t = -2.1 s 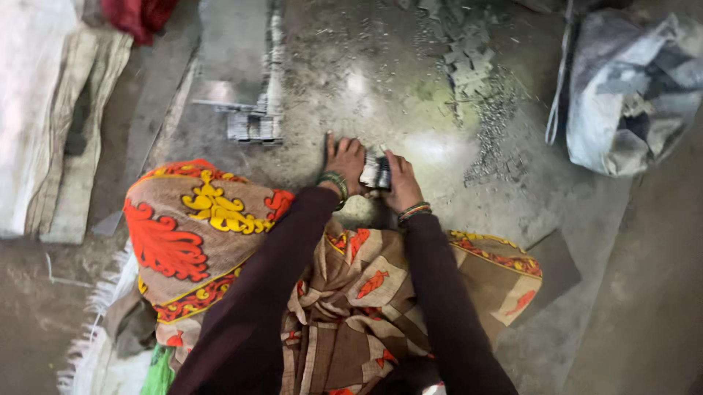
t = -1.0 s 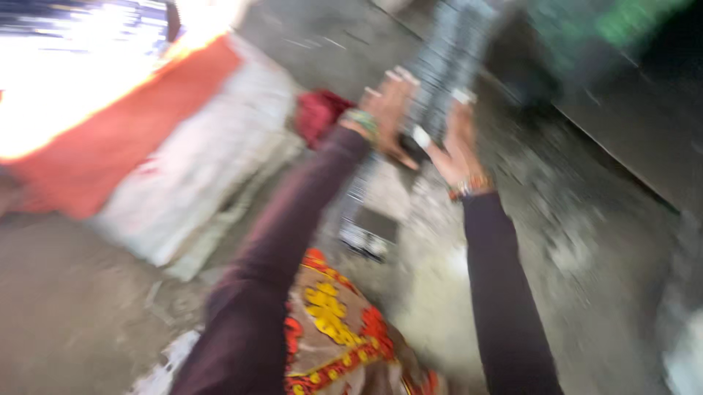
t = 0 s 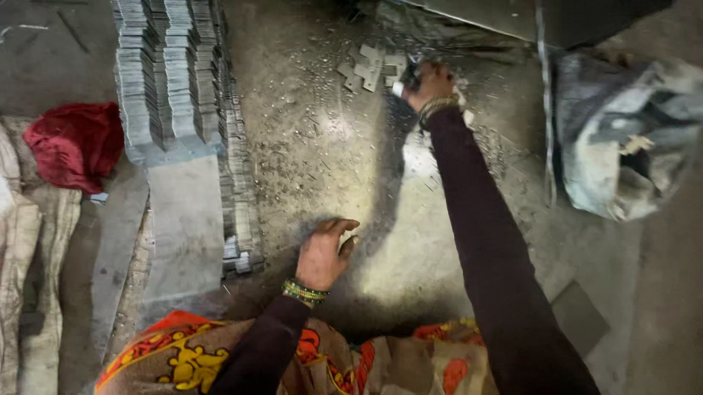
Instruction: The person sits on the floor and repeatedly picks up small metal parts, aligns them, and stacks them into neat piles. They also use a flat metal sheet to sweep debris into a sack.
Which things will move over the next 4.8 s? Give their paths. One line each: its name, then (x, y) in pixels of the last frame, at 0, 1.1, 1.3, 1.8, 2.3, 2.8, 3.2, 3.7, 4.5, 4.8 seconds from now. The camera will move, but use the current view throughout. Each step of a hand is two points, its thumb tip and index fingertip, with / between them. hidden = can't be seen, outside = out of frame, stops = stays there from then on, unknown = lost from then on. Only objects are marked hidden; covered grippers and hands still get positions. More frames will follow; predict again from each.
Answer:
stack of notched metal plates: hidden hidden hidden (336, 227) (309, 249) (322, 248) (294, 254) (296, 254) (359, 280) (351, 258)
left hand: (352, 245)/(356, 227) (368, 239)/(373, 223) (370, 242)/(374, 227) (328, 212)/(349, 210) (276, 219)/(316, 220) (325, 232)/(337, 232) (288, 239)/(301, 237) (263, 236)/(300, 229) (357, 255)/(373, 261) (360, 257)/(368, 249)
right hand: (402, 93)/(425, 64) (488, 87)/(488, 66) (496, 91)/(501, 91) (426, 190)/(423, 176) (335, 224)/(345, 206) (432, 233)/(442, 212) (358, 218)/(369, 205) (346, 221)/(346, 198) (419, 239)/(438, 219) (419, 252)/(428, 232)

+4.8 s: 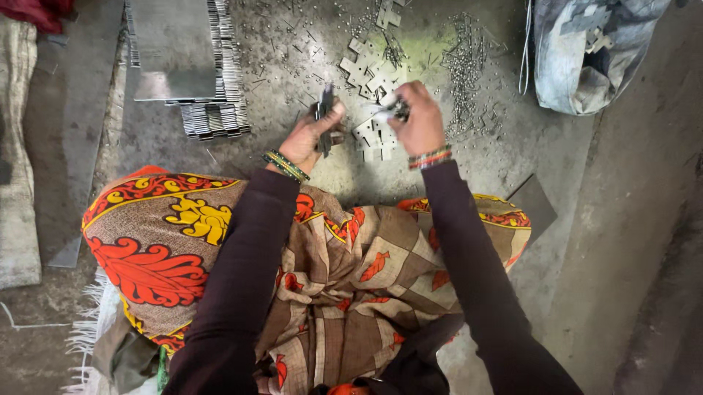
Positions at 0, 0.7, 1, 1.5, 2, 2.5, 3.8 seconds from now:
stack of notched metal plates: (325, 118) (326, 134) (315, 134) (320, 134) (329, 125) (319, 125) (321, 108)
left hand: (334, 114)/(342, 112) (308, 96)/(339, 114) (305, 96)/(329, 112) (306, 96)/(338, 116) (306, 93)/(340, 109) (301, 91)/(332, 105) (296, 82)/(330, 93)
right hand: (390, 123)/(399, 100) (371, 122)/(368, 106) (392, 136)/(372, 118) (383, 164)/(382, 138) (373, 89)/(379, 74) (367, 115)/(370, 101) (363, 86)/(388, 46)

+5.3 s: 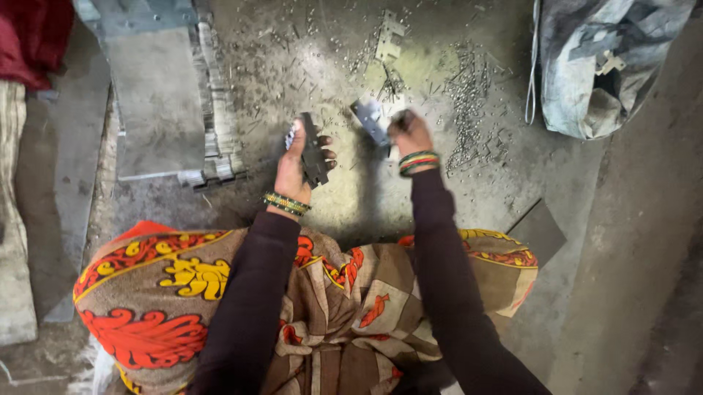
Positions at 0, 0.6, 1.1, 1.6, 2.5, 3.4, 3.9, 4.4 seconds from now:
stack of notched metal plates: (310, 150) (321, 149) (312, 150) (312, 144) (253, 175) (262, 178) (305, 195) (299, 168)
left hand: (294, 121)/(319, 128) (320, 130)/(335, 134) (310, 129)/(320, 132) (288, 121)/(313, 120) (259, 177)/(233, 160) (258, 174)/(267, 170) (303, 182)/(322, 183) (270, 167)/(305, 161)
right hand: (388, 123)/(390, 118) (387, 133)/(410, 121) (384, 140)/(404, 132) (376, 71)/(390, 57) (372, 91)/(376, 101) (371, 180)/(376, 174) (340, 188)/(324, 181) (312, 204)/(320, 169)

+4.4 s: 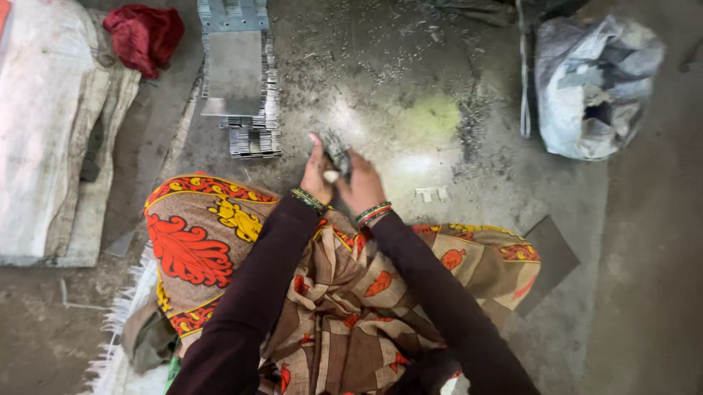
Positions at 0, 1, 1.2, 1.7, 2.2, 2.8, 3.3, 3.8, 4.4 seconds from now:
stack of notched metal plates: (335, 156) (342, 148) (338, 136) (257, 61) (251, 25) hidden hidden hidden hidden
long thin metal rod: (523, 68) (523, 68) (523, 68) (523, 68) (523, 68) (523, 68) (480, 17) outside outside
left hand: (314, 140)/(341, 144) (334, 163)/(319, 130) (331, 134)/(325, 101) (170, 1)/outside outside (249, 49)/outside (325, 176)/(333, 139) (340, 159)/(342, 131) (331, 173)/(336, 146)
right hand: (342, 175)/(353, 146) (347, 160)/(353, 135) (346, 144)/(346, 139) (268, 70)/(262, 19) outside (455, 47)/(498, 39) (449, 137)/(433, 133) outside outside

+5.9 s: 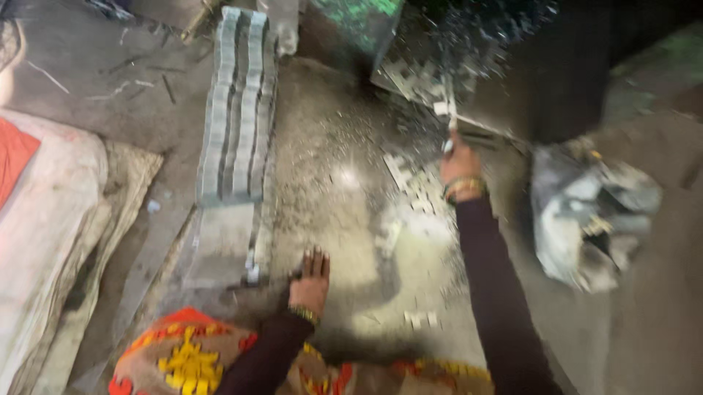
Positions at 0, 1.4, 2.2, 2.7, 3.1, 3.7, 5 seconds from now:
long thin metal rod: (448, 82) (485, 140) (482, 123) (454, 241) (440, 290) (454, 347) (472, 182)
left hand: (317, 286)/(324, 256) (321, 293)/(325, 256) (332, 313)/(328, 265) (333, 297)/(329, 260) (365, 334)/(375, 311) outside (300, 270)/(319, 271)
right hand: (450, 146)/(453, 123) (480, 220)/(483, 207) (480, 174)/(479, 158) (459, 372)/(464, 343) outside outside (351, 267)/(377, 265)

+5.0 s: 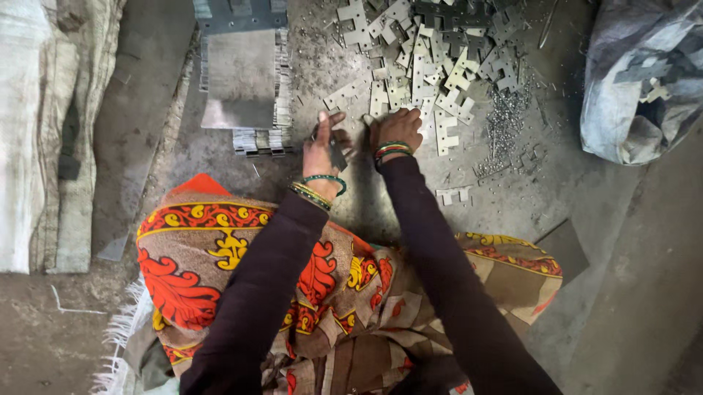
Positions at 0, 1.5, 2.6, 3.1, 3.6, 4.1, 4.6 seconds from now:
stack of notched metal plates: (333, 148) (326, 112) (336, 125) (339, 129) (329, 119) (324, 127) (330, 126)
left hand: (322, 114)/(342, 118) (315, 90)/(333, 91) (335, 104)/(347, 105) (321, 104)/(346, 109) (337, 106)/(350, 111) (319, 101)/(337, 102) (313, 108)/(341, 112)
right hand: (374, 119)/(404, 118) outside (450, 42)/(450, 32) (407, 74)/(397, 60) (419, 76)/(420, 63) (419, 78)/(430, 67) (386, 116)/(390, 109)

